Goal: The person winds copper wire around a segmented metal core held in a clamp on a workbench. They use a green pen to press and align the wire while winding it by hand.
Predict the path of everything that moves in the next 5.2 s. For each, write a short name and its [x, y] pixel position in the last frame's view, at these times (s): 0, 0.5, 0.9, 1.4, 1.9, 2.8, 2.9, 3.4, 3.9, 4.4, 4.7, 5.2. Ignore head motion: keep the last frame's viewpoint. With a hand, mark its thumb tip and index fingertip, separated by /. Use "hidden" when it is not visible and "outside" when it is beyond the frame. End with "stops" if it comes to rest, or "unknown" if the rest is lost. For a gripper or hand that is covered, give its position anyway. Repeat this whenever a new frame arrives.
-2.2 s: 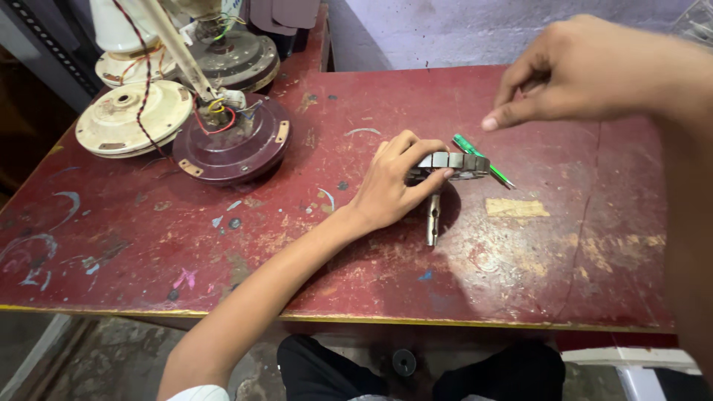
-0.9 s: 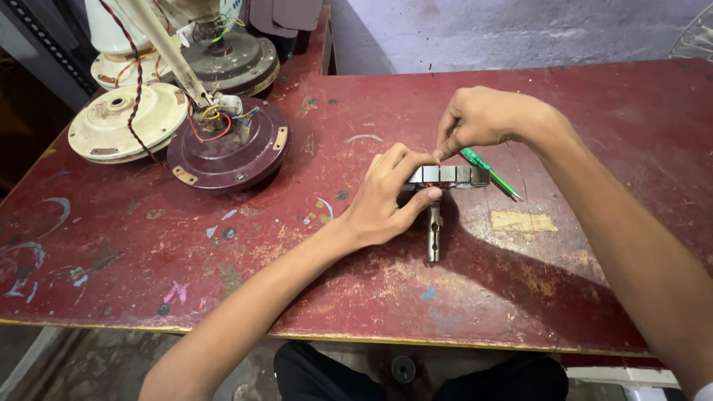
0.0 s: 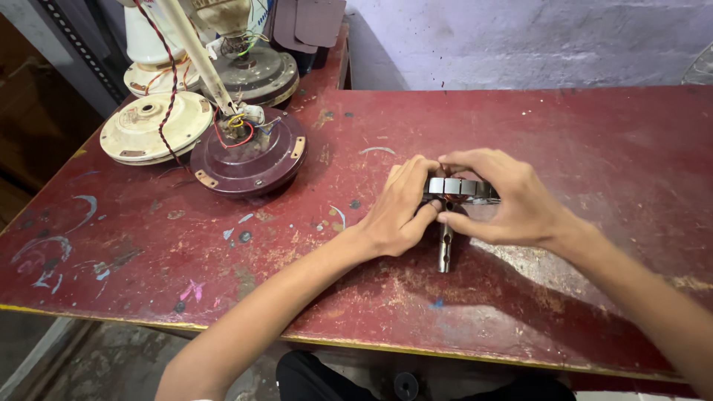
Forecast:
thin copper wire: [515, 278] [522, 288] [519, 290] [519, 294] [523, 276] [523, 271] [522, 272] [512, 264] [508, 299] [499, 303] [495, 302] [492, 306]
left hand: [436, 206]/[441, 172] [443, 205]/[439, 176] [444, 201]/[440, 174] [452, 205]/[451, 174] [454, 205]/[453, 181] [456, 206]/[456, 178] [456, 207]/[456, 179] [458, 208]/[429, 130] [454, 205]/[444, 168] [440, 202]/[455, 175] [444, 192]/[455, 174] [447, 200]/[454, 175]
right hand: [449, 216]/[446, 161] [453, 200]/[452, 176] [452, 205]/[454, 176] [456, 212]/[458, 170] [509, 189]/[482, 152] [512, 169]/[510, 181] [512, 163]/[506, 170] [495, 159]/[485, 148] [481, 195]/[469, 189] [483, 234]/[476, 231] [471, 236]/[475, 241] [457, 244]/[472, 250]

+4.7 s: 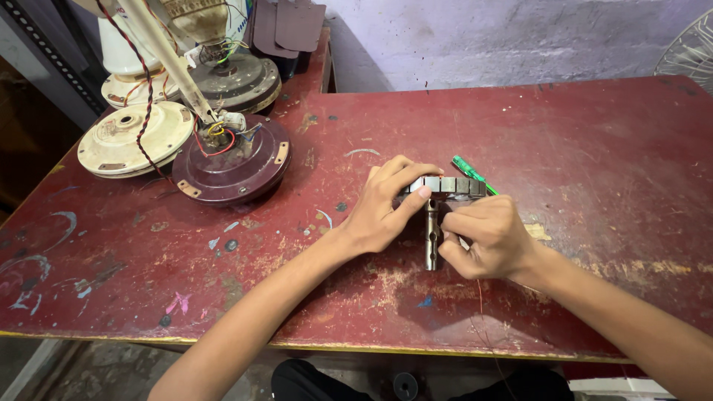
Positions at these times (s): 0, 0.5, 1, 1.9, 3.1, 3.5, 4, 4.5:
thin copper wire: [480, 299] [477, 303] [479, 305] [472, 305] [443, 311] stops
left hand: [427, 191]/[438, 173] [431, 199]/[437, 173] [431, 203]/[438, 174] [430, 201]/[436, 173] [432, 201]/[432, 177] [428, 197]/[428, 163] [425, 197]/[430, 168] [427, 200]/[428, 170]
right hand: [455, 234]/[459, 239] [442, 242]/[457, 248] [440, 248]/[451, 251] [468, 197]/[490, 171] [444, 199]/[451, 179] [436, 201]/[435, 174] [433, 207]/[436, 173] [432, 208]/[434, 175]

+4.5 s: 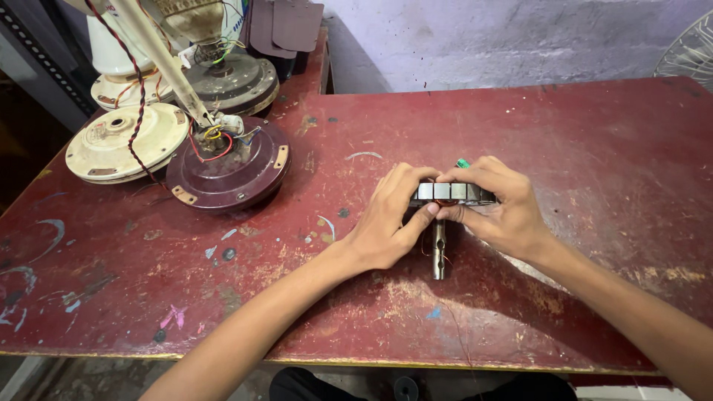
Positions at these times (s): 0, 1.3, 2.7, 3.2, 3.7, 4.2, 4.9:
right hand: [439, 215]/[441, 180] [442, 228]/[449, 183] [446, 242]/[451, 177] [452, 230]/[457, 179] [457, 220]/[456, 181] [446, 251]/[452, 180] [445, 243]/[455, 178]

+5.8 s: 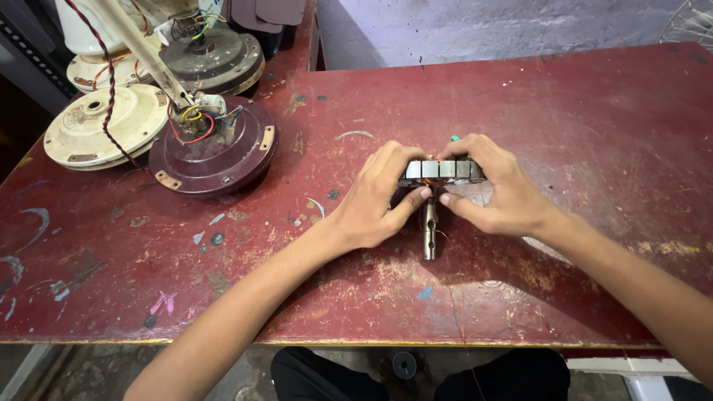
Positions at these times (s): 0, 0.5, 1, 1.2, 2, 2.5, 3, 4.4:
green pen-style tester screwdriver: [456, 139] [456, 139] [456, 139] [456, 139] [456, 139] [456, 139] [456, 139] [528, 218]
thin copper wire: [453, 299] [465, 302] [477, 299] [472, 302] [472, 298] [473, 299] [474, 293] [461, 282]
left hand: [425, 192]/[423, 158] [427, 193]/[423, 158] [428, 193]/[423, 156] [431, 195]/[423, 158] [437, 183]/[433, 156] [437, 188]/[433, 163] [423, 184]/[426, 142] [428, 190]/[430, 155]
right hand: [447, 199]/[448, 156] [442, 231]/[452, 227] [425, 233]/[451, 241] [433, 238]/[458, 253] [430, 238]/[441, 245] [423, 229]/[443, 211] [428, 192]/[433, 150] [467, 203]/[487, 189]

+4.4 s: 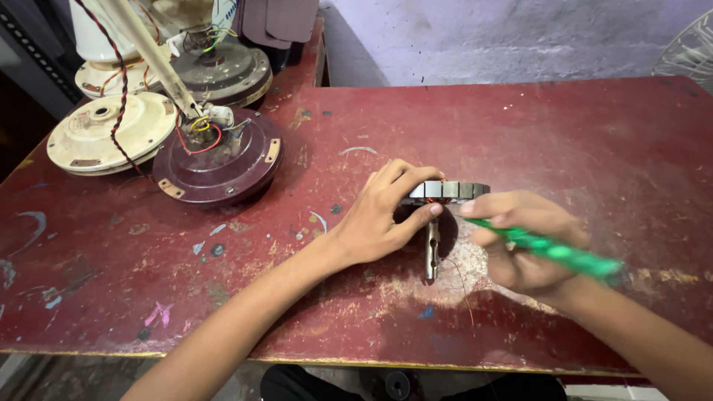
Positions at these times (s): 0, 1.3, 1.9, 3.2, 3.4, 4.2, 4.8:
green pen-style tester screwdriver: [540, 246] [498, 211] [467, 251] [502, 222] [580, 196] [506, 229] [486, 225]
right hand: [478, 227]/[498, 214] [455, 202]/[473, 203] [439, 217]/[456, 230] [453, 212]/[467, 208] [515, 163]/[523, 176] [467, 216]/[473, 205] [453, 217]/[448, 208]

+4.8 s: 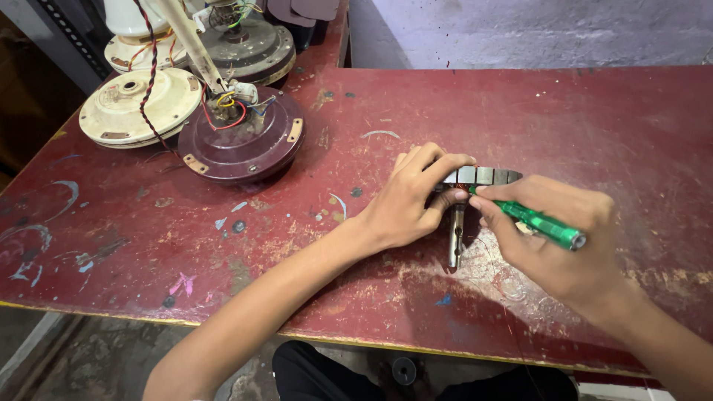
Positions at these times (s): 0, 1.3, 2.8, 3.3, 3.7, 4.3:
green pen-style tester screwdriver: [521, 214] [519, 199] [553, 113] [546, 118] [520, 129] [513, 108]
thin copper wire: [496, 292] [499, 299] [499, 273] [498, 273] [494, 260] [495, 261]
right hand: [485, 204]/[480, 195] [480, 196]/[493, 198] [493, 148]/[513, 153] [491, 154]/[511, 159] [480, 152]/[527, 163] [466, 142]/[510, 150]

